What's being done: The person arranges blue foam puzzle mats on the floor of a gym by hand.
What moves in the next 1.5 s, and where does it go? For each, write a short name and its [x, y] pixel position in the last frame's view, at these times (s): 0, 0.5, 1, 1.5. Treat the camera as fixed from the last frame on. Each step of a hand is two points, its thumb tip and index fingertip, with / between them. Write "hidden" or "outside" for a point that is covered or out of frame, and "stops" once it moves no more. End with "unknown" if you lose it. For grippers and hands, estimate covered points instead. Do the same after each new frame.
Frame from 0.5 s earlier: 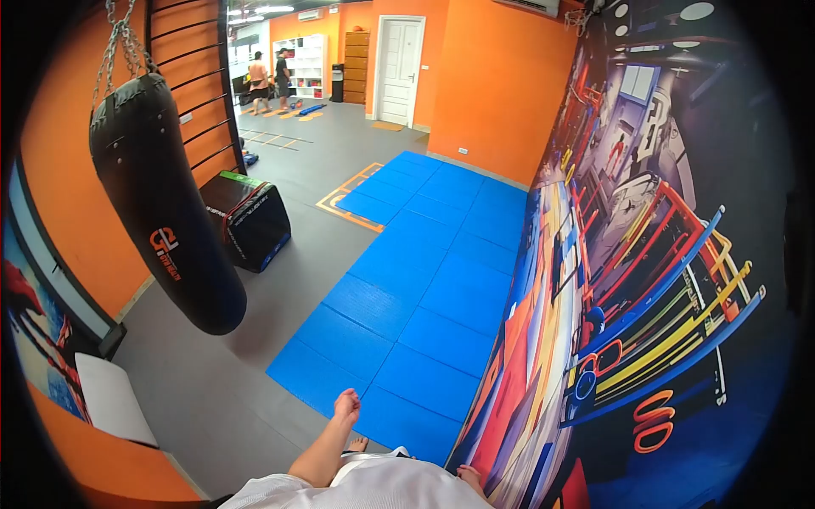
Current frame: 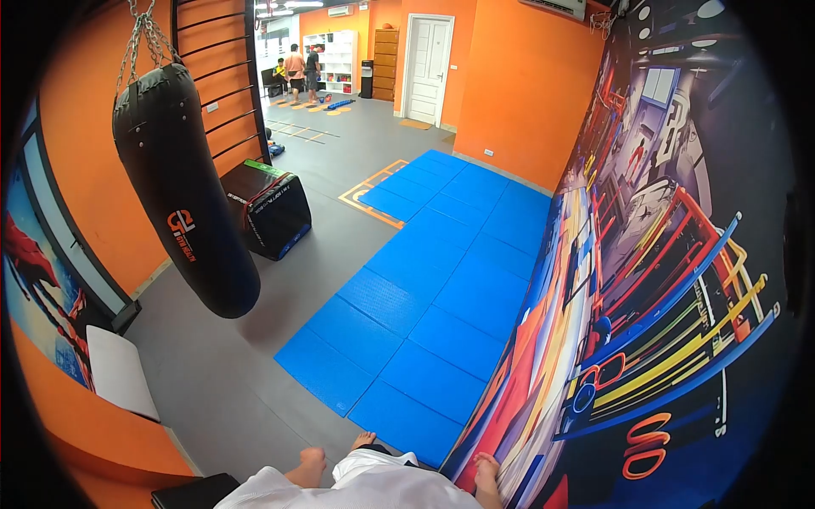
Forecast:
left hand: [321, 456]/[320, 457] [298, 431]/[302, 432] [311, 417]/[313, 418] [314, 433]/[317, 436]
right hand: [477, 462]/[478, 452] [472, 459]/[476, 452] [486, 444]/[483, 438] [459, 457]/[450, 452]

